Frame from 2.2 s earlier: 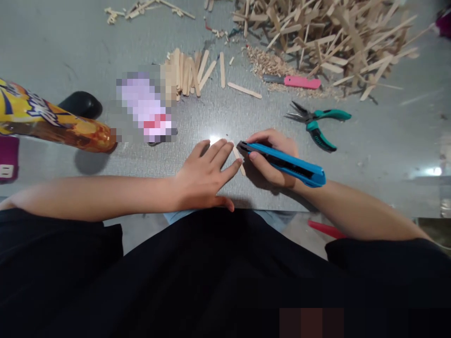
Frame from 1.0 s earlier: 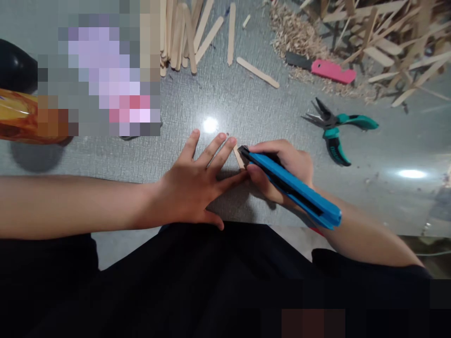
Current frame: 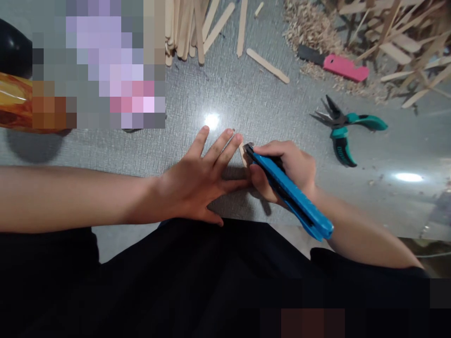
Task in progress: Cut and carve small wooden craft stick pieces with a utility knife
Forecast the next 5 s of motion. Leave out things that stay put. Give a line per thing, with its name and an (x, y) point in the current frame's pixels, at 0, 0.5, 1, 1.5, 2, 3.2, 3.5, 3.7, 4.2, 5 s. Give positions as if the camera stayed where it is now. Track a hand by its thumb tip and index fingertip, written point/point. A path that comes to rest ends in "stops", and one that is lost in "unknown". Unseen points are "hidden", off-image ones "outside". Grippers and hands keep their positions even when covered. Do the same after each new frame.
blue utility knife: (288, 191) (288, 191) (277, 194) (276, 195) (280, 192) (280, 194) (280, 194) (280, 196) (281, 196) (281, 202)
left hand: (224, 221)/(246, 175) (224, 216)/(252, 173) (223, 219)/(253, 174) (224, 216)/(251, 173) (225, 216)/(251, 169) (220, 219)/(255, 168) (219, 218)/(252, 167) (219, 217)/(249, 169) stops
right hand: (250, 167)/(251, 156) (251, 168)/(254, 158) (247, 172)/(246, 167) (246, 170)/(245, 166) (247, 169)/(250, 161) (250, 165)/(249, 164) (249, 167)/(249, 166) (250, 167)/(249, 165) (253, 170)/(253, 166) (253, 173)/(250, 174)

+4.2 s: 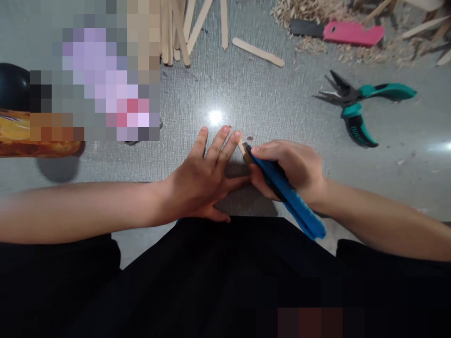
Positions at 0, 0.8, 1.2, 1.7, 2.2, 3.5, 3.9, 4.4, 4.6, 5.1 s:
blue utility knife: (285, 191) (287, 196) (288, 200) (281, 200) (280, 197) (281, 196) (280, 197) (280, 201) (281, 203) (284, 207)
left hand: (228, 215)/(247, 165) (227, 216)/(250, 164) (225, 217)/(251, 164) (226, 217)/(249, 164) (228, 218)/(251, 162) (229, 221)/(260, 161) (226, 219)/(252, 167) (225, 214)/(251, 164) (222, 217)/(252, 164) (223, 217)/(246, 165)
right hand: (254, 166)/(252, 162) (255, 168)/(251, 170) (259, 172)/(254, 175) (254, 168)/(249, 167) (253, 169)/(247, 164) (253, 168)/(245, 164) (252, 169)/(247, 165) (252, 174)/(244, 166) (254, 172)/(245, 169) (254, 175)/(248, 170)

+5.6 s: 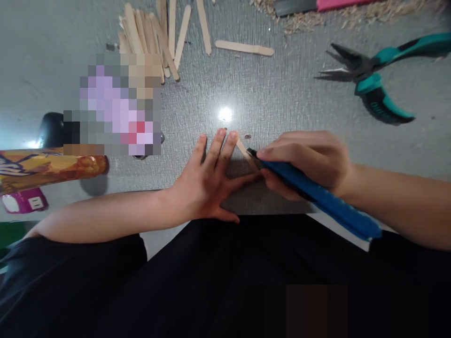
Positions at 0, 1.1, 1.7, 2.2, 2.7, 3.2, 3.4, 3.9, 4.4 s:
blue utility knife: hidden (294, 199) (291, 200) (302, 187) (313, 169) (312, 170) (313, 166) (316, 165) (318, 163)
wooden craft stick: (246, 154) (232, 157) (235, 166) stops
left hand: (234, 218)/(262, 160) (245, 176)/(236, 144) (245, 175)/(237, 146) (243, 175)/(241, 144) (242, 178)/(245, 145) (246, 178)/(245, 146) (247, 178)/(245, 147) (245, 177)/(245, 148) (241, 177)/(243, 148)

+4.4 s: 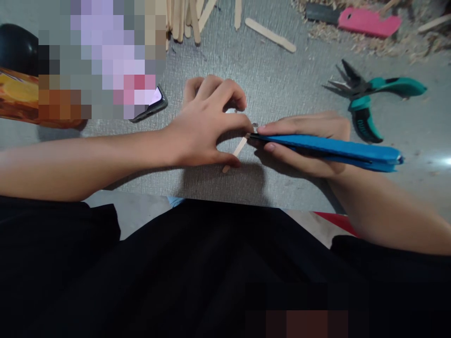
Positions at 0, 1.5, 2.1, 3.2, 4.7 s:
blue utility knife: (326, 149) (329, 151) (330, 152) (337, 157) (318, 168)
left hand: (237, 164)/(246, 136) (240, 167)/(248, 139) (238, 166)/(238, 138) (247, 114)/(244, 111) (253, 95)/(233, 109)
right hand: (263, 155)/(256, 133) (263, 154)/(255, 140) (270, 153)/(256, 140) (270, 157)/(258, 147) (264, 160)/(248, 153)

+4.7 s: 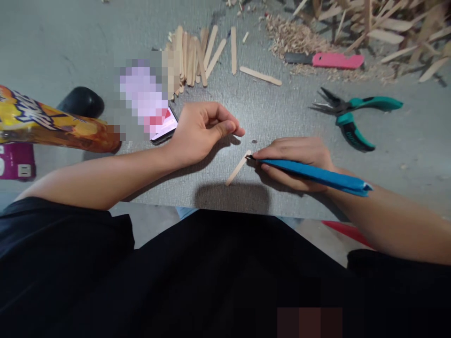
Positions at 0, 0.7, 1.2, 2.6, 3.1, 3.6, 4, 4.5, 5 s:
blue utility knife: (310, 174) (290, 192) (292, 194) (296, 182) (287, 195) (289, 190) (290, 189) (292, 183) (302, 160)
wooden craft stick: (238, 168) (236, 168) (237, 167) (239, 155) (244, 148) stops
left hand: (249, 120)/(235, 130) (243, 181)/(245, 156) (242, 176)/(241, 154) (240, 168)/(243, 154) (241, 165)/(255, 147) (241, 163)/(251, 138) (239, 161)/(254, 140) (237, 156)/(251, 141) (243, 166)/(254, 139)
right hand: (265, 170)/(249, 164) (259, 173)/(243, 171) (258, 174)/(249, 175) (256, 177)/(246, 170) (253, 179)/(241, 176) (255, 180)/(244, 177) (258, 177)/(244, 176) (260, 179)/(244, 172) (260, 168)/(249, 157)

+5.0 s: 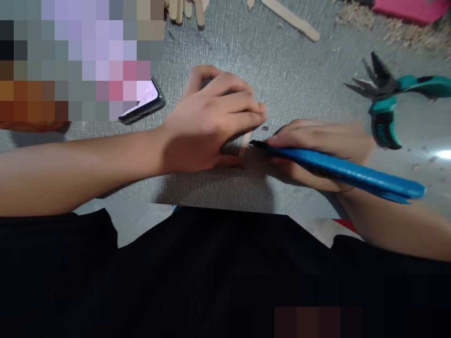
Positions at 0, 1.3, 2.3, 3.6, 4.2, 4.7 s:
blue utility knife: (337, 169) (337, 167) (346, 161) (341, 163) (333, 188) (356, 173)
left hand: (246, 160)/(264, 124) (245, 161)/(249, 127) (242, 158)/(249, 130) (242, 157)/(249, 136) (245, 162)/(247, 133) (236, 128)/(237, 132)
right hand: (269, 167)/(261, 156) (272, 160)/(253, 159) (270, 161)/(260, 147) (270, 165)/(259, 156) (262, 171)/(262, 154) (287, 155)/(288, 135)

